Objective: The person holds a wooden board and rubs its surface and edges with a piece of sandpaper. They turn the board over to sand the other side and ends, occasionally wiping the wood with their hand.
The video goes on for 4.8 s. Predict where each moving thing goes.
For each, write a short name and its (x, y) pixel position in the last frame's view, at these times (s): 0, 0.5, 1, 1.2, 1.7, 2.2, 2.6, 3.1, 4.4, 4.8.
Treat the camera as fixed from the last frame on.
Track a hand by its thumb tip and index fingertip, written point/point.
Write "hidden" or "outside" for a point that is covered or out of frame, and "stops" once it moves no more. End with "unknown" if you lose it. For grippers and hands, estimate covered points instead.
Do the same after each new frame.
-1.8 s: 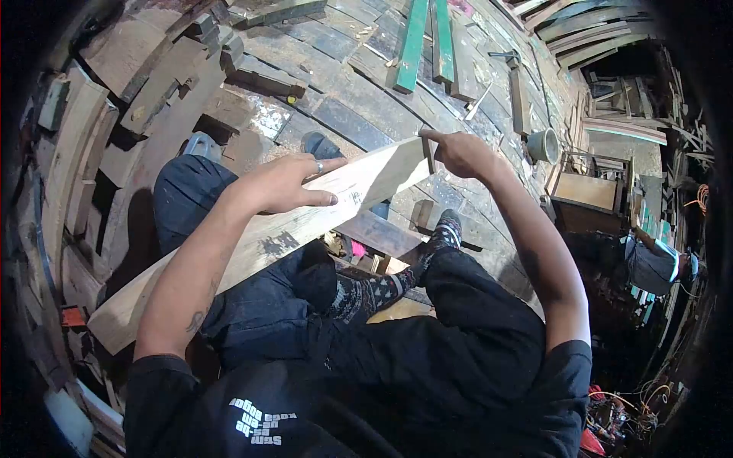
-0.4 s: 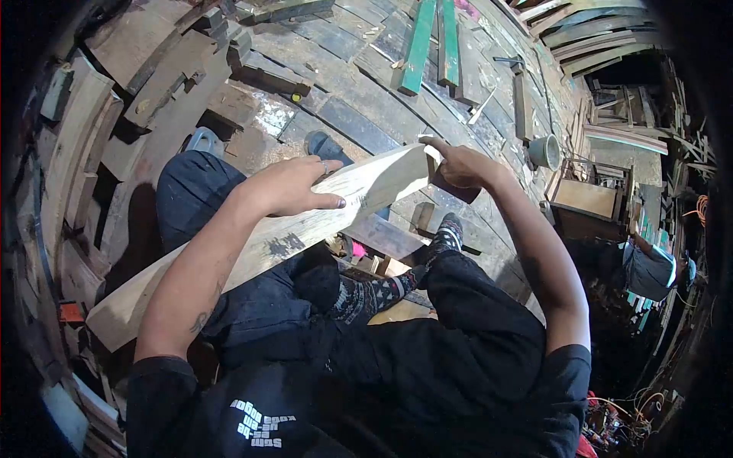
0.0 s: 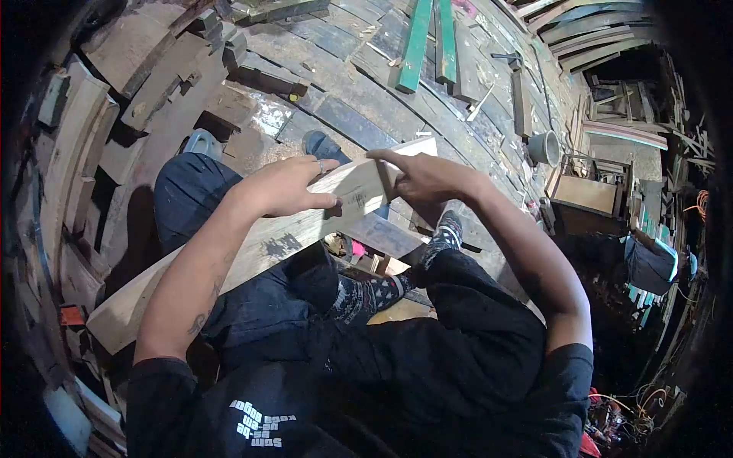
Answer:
piece of sandpaper: (412, 199) (430, 184) (426, 184) (426, 183) (427, 183) (418, 185) (413, 130) (420, 138) (369, 174) (357, 177)
right hand: (402, 185)/(371, 154) (412, 173)/(397, 143) (406, 177)/(381, 147) (410, 173)/(382, 143) (411, 172)/(386, 146) (410, 169)/(373, 146) (432, 140)/(413, 131) (425, 171)/(404, 143) (401, 196)/(374, 170) (387, 204)/(361, 182)

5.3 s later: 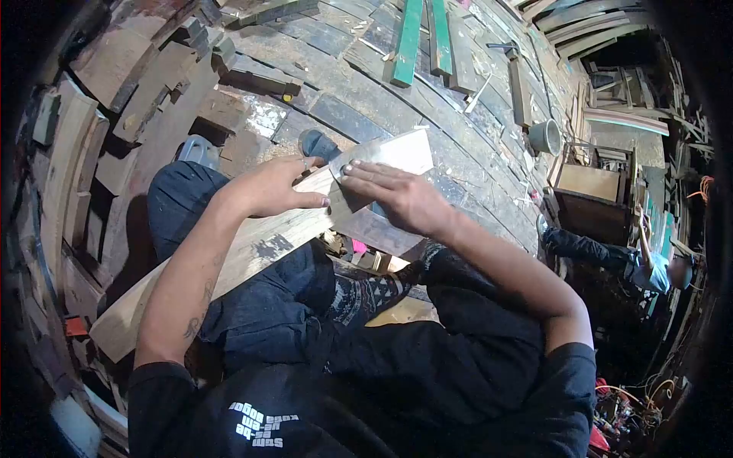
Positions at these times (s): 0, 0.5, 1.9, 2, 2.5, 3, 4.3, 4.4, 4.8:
piece of sandpaper: (350, 166) (338, 167) (351, 161) (377, 145) (373, 133) (394, 131) (334, 153) (363, 140) (362, 141)
left hand: (324, 203)/(313, 161) (325, 204)/(316, 163) (326, 203)/(315, 163) (325, 203)/(314, 163) (324, 204)/(316, 165) (322, 207)/(313, 167) (321, 206)/(308, 169) (320, 205)/(309, 166) (322, 205)/(306, 136)
right hand: (388, 192)/(353, 171) (376, 199)/(341, 180) (380, 193)/(353, 168) (399, 175)/(374, 153) (394, 172)/(371, 143) (414, 156)/(388, 139) (371, 155)/(350, 153) (390, 148)/(373, 146) (395, 150)/(372, 145)

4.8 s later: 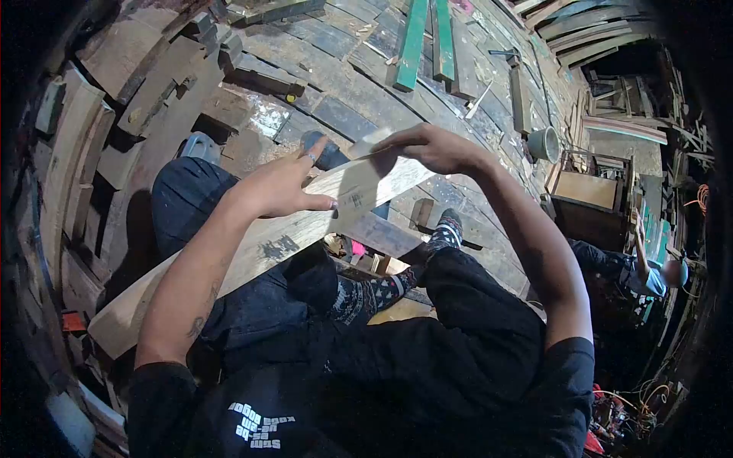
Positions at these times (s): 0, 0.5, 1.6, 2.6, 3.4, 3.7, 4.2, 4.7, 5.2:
piece of sandpaper: (370, 144) (388, 148) (428, 138) (412, 146) (421, 146) (345, 190) (505, 152) (484, 133) (392, 153)
left hand: (330, 207)/(315, 138) (330, 206)/(312, 153) (328, 214)/(321, 161) (330, 213)/(320, 162) (327, 210)/(318, 162) (332, 214)/(322, 163) (332, 211)/(324, 161) (333, 210)/(324, 168) (334, 211)/(325, 169)
right hand: (403, 155)/(380, 149) (411, 183)/(381, 159) (429, 172)/(410, 146) (419, 183)/(402, 152) (432, 182)/(415, 151) (391, 215)/(358, 198) (510, 162)/(504, 152) (506, 137)/(498, 123) (394, 182)/(403, 170)

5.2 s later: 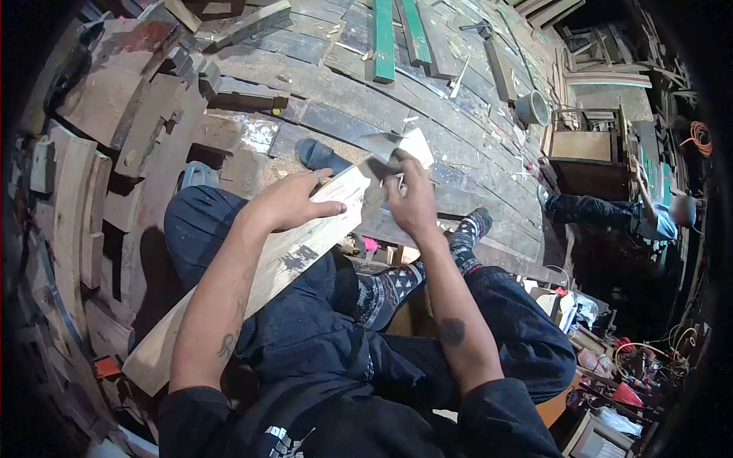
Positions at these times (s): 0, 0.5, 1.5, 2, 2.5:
pale wooden board: (286, 248) (285, 248) (281, 250) (272, 262) (265, 267)
piece of sandpaper: (385, 147) (398, 135) (342, 231) (331, 236) (312, 235)
left hand: (341, 212)/(324, 174) (344, 210)/(322, 171) (334, 183)/(327, 181) (335, 175)/(318, 187) (328, 151)/(315, 179)
right hand: (392, 174)/(398, 161) (398, 163)/(392, 135) (359, 254)/(331, 235) (355, 254)/(323, 234) (337, 267)/(293, 242)

